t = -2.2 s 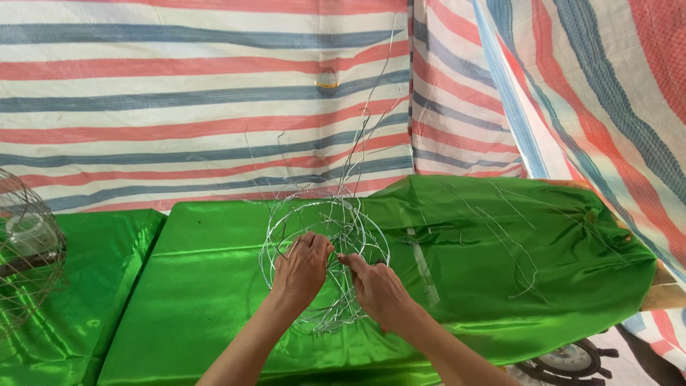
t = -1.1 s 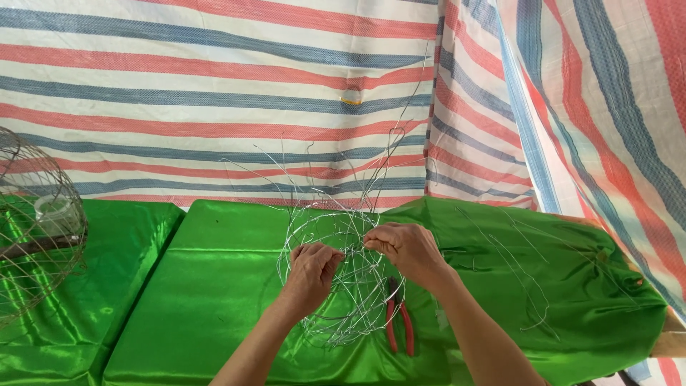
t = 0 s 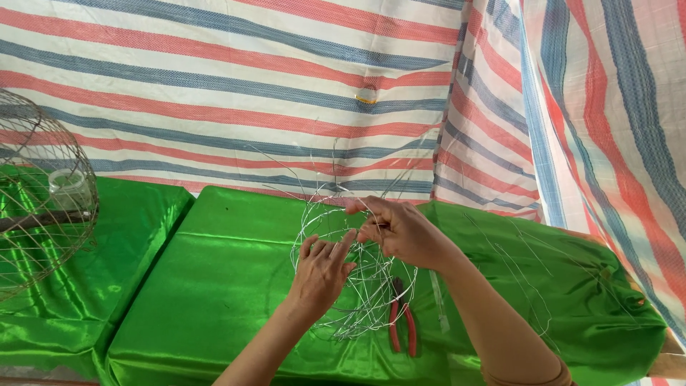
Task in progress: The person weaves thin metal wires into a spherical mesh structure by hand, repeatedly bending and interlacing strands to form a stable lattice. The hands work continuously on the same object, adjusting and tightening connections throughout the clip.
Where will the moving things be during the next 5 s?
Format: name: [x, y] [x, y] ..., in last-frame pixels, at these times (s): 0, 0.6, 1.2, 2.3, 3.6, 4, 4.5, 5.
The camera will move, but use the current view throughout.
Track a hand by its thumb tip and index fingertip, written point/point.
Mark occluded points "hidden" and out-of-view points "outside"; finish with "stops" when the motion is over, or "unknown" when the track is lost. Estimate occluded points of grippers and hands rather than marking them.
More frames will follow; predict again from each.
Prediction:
silver wire mesh frame: [355, 266] [344, 271] [350, 268] [353, 266] [333, 263] [331, 265] [337, 266] [337, 261]
left hand: [352, 264]/[355, 235] [336, 247]/[334, 247] [338, 258]/[336, 254] [335, 272]/[328, 268] [307, 278]/[311, 262] [294, 281]/[299, 271] [318, 274]/[298, 259] [309, 263]/[302, 268]
right hand: [359, 231]/[346, 212] [367, 264]/[398, 222] [368, 274]/[395, 220] [360, 275]/[382, 246] [373, 243]/[368, 233] [375, 250]/[372, 236] [379, 246]/[375, 235] [388, 252]/[387, 239]

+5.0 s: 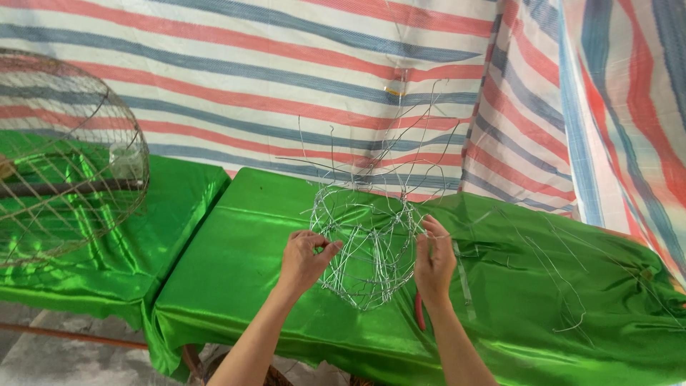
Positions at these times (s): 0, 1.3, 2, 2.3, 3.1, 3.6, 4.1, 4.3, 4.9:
silver wire mesh frame: [367, 247] [357, 244] [353, 248] [358, 247] [353, 245] [350, 247] [344, 247] [353, 244] [366, 232]
left hand: [340, 248]/[333, 252] [357, 262]/[355, 266] [339, 217]/[331, 220] [342, 228]/[325, 224] [339, 226]/[316, 261] [328, 247]/[344, 236] [306, 291]/[312, 280] [313, 276]/[320, 270] [332, 262]/[335, 262]
right hand: [417, 240]/[417, 227] [359, 241]/[358, 227] [364, 241]/[368, 244] [363, 241]/[367, 244] [355, 238]/[359, 244] [354, 237]/[349, 235] [358, 222]/[349, 214] [370, 199]/[362, 191] [398, 169]/[391, 164]

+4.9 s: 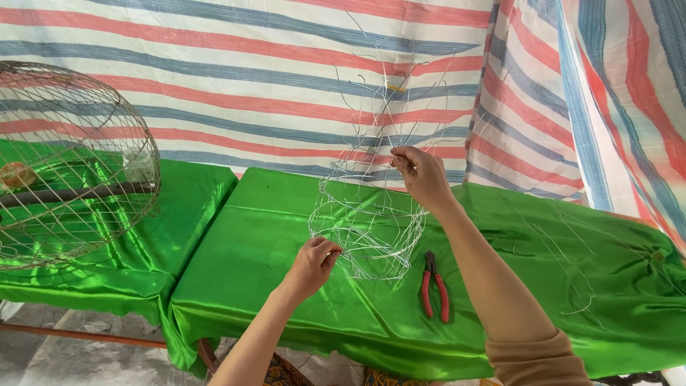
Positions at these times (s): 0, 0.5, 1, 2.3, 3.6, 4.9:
left hand: [337, 253]/[340, 253] [339, 265]/[342, 267] [345, 268]/[342, 273] [341, 269]/[337, 276] [336, 271]/[335, 274] [350, 285]/[351, 275]
right hand: [396, 159]/[389, 154] [374, 193]/[376, 177] [352, 277]/[358, 268] [361, 278]/[364, 262] [358, 290]/[358, 284] [362, 278]/[357, 270]

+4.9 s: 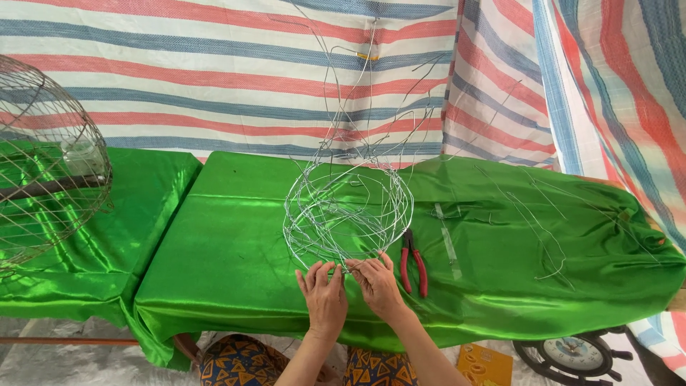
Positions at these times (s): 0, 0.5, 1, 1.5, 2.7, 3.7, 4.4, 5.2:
silver wire mesh frame: [347, 217] [349, 218] [349, 215] [358, 219] [362, 219] [361, 220] [370, 219] [369, 222]
left hand: [339, 278]/[340, 267] [348, 278]/[335, 270] [349, 277]/[334, 273] [352, 276]/[336, 271] [360, 270]/[349, 280] [348, 273]/[339, 282] [343, 273]/[340, 265] [344, 263]/[350, 269]
right hand: [352, 271]/[345, 262] [350, 265]/[341, 264] [347, 267]/[340, 270] [349, 271]/[341, 265] [360, 256]/[353, 260] [355, 266]/[344, 259] [359, 259]/[350, 259] [364, 262]/[353, 256]

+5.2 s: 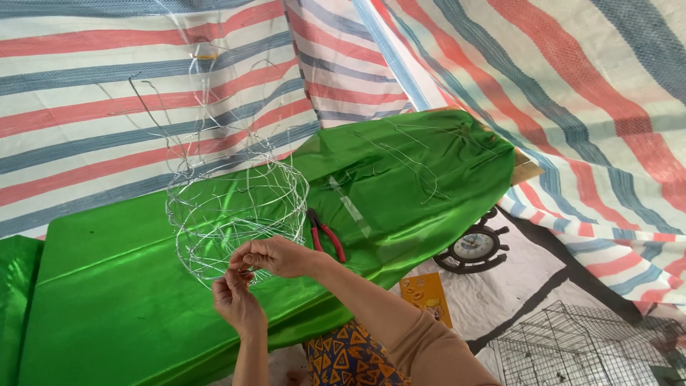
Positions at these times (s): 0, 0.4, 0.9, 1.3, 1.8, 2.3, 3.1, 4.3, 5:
left hand: [230, 273]/[240, 275] [235, 274]/[246, 276] [241, 282]/[252, 280] [244, 283]/[253, 284] [241, 283]/[256, 285] [239, 286]/[258, 282] [237, 294]/[241, 309] [270, 278]/[274, 265] [251, 271]/[261, 274]
right hand: [244, 262]/[233, 262] [246, 265]/[236, 267] [246, 270]/[241, 273] [251, 270]/[245, 276] [248, 268]/[249, 273] [243, 272]/[246, 279] [266, 281]/[260, 272] [252, 256]/[257, 251] [255, 263]/[250, 258]

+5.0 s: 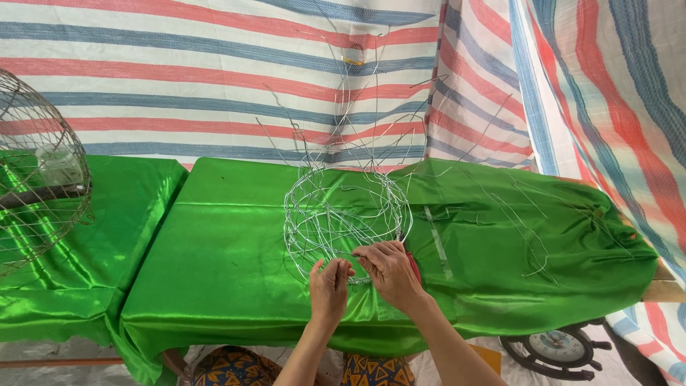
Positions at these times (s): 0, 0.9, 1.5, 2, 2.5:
left hand: [347, 264]/[352, 271] [342, 267]/[344, 255] [335, 263]/[332, 275] [339, 264]/[337, 256] [370, 287]/[369, 271]
right hand: [359, 259]/[354, 253] [356, 255]/[351, 242] [331, 244]/[337, 247] [356, 258]/[354, 243] [392, 267]/[384, 256]

